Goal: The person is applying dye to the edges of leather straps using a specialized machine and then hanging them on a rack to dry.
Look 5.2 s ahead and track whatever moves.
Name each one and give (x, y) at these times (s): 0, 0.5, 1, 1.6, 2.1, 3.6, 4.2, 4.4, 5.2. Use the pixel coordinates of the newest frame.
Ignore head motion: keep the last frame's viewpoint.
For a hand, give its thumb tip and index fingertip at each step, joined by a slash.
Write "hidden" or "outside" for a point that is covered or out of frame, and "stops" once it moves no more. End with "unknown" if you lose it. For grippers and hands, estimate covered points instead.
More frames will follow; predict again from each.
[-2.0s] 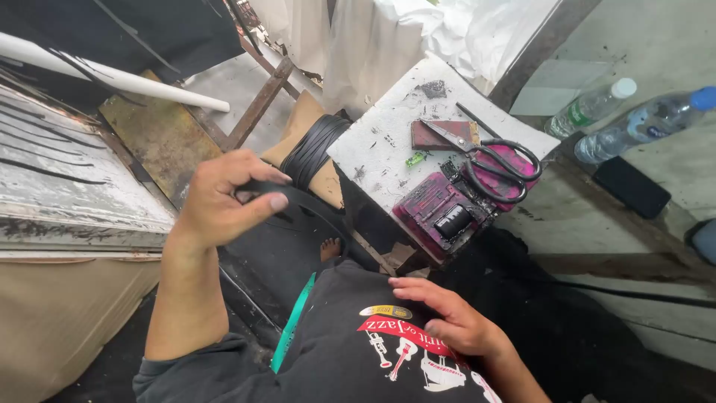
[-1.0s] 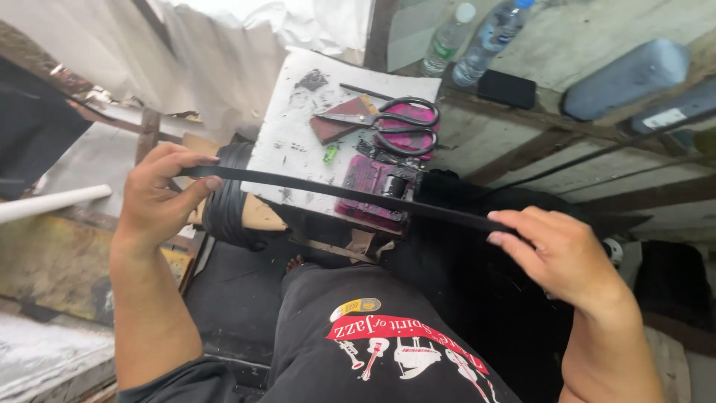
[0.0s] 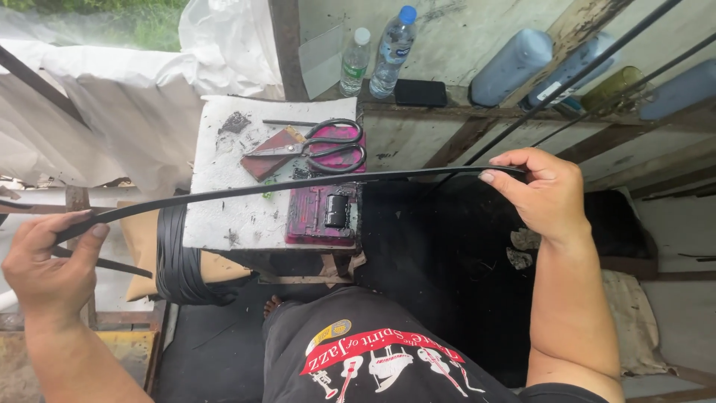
long black leather strap: (257, 189) (250, 182) (214, 186) (197, 178) (198, 183) stops
left hand: (101, 223)/(82, 213) (91, 219)/(70, 210) (97, 214)/(91, 201) (304, 200)/(299, 162) (338, 178)/(338, 168) (330, 190)/(331, 178) (328, 195)/(328, 183) (337, 202)/(330, 175) (341, 198)/(343, 163)
right hand: (487, 173)/(497, 162) (474, 175)/(483, 156) (461, 167)/(462, 153) (393, 173)/(394, 152) (376, 187)/(371, 162) (377, 184)/(373, 166) (378, 192)/(376, 174) (372, 190)/(373, 173) (366, 192)/(368, 176)

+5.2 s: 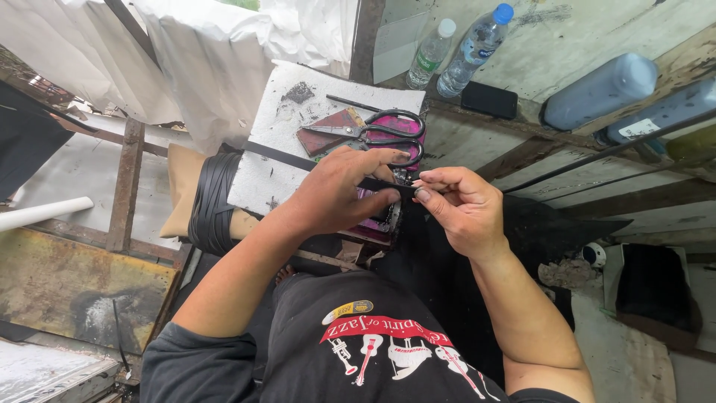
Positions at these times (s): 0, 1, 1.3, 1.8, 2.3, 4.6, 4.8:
long black leather strap: (255, 148) (253, 146) (320, 149) (166, 285) (228, 316) (349, 282) (352, 287)
left hand: (392, 194)/(404, 159) (365, 191)/(374, 170) (319, 161)/(332, 140) outside outside unknown
right hand: (419, 193)/(424, 178) (401, 191)/(400, 177) (389, 170)/(376, 159) (296, 325)/(279, 317) (410, 312)/(405, 309) (395, 298)/(399, 302) (387, 302)/(396, 308)

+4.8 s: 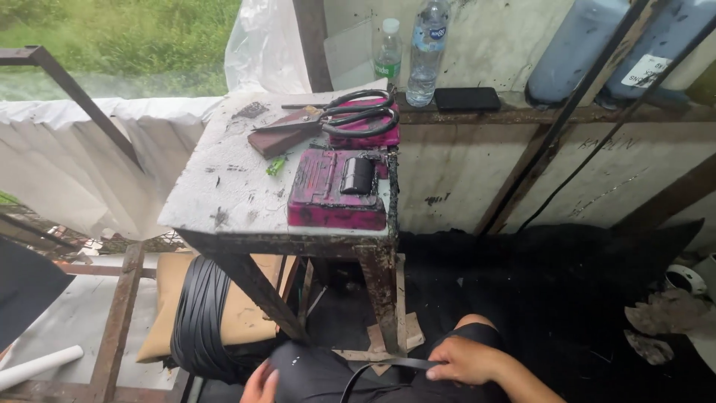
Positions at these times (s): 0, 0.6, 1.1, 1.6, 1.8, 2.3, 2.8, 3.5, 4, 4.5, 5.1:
long black leather strap: (375, 363) (372, 354) (272, 321) (141, 173) (142, 171) (154, 186) (157, 187) (151, 198) (152, 197) (157, 193) (166, 191)
left hand: (276, 372)/(271, 361) (341, 366)/(341, 356) (183, 340)/(184, 316) (111, 186)/(120, 170) (130, 188)/(143, 169) (288, 163)/(293, 137) (289, 156)/(292, 147) (276, 160)/(278, 152) (278, 163)/(279, 156) (295, 166)/(295, 156) (328, 167)/(327, 157)
right hand: (431, 375)/(447, 381) (454, 354)/(444, 341) (472, 318)/(444, 300) (391, 148)/(376, 138) (383, 142)/(374, 133) (348, 140)/(337, 144) (353, 155)/(335, 153) (344, 160)/(331, 163) (344, 161)/(332, 165) (361, 163)/(348, 165) (394, 165)/(386, 164)

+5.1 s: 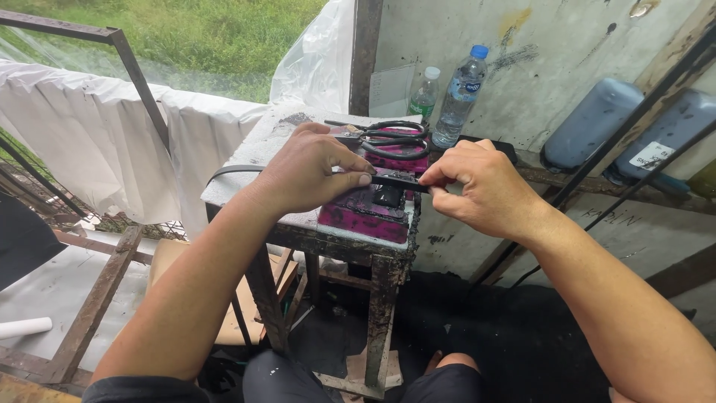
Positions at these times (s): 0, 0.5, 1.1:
right hand: (431, 187)/(424, 186) (466, 195)/(460, 196) (540, 216)/(530, 216)

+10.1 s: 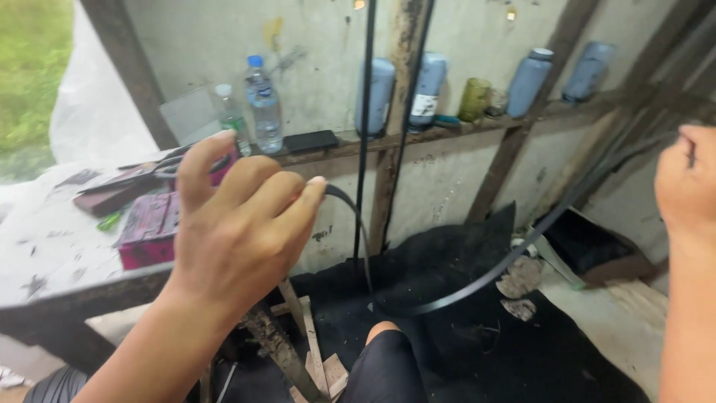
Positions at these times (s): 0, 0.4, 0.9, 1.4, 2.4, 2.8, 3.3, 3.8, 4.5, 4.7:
long black leather strap: (459, 296) (469, 318) (448, 295) (480, 260) outside outside outside outside outside outside
left hand: (311, 166)/(309, 199) (294, 171)/(294, 186) (374, 103)/(348, 142) outside/(513, 15) outside outside outside (629, 131)/(631, 124) outside outside
right hand: (695, 143)/(686, 131) outside (645, 280)/(641, 274) (592, 336)/(580, 332) outside outside outside outside outside outside

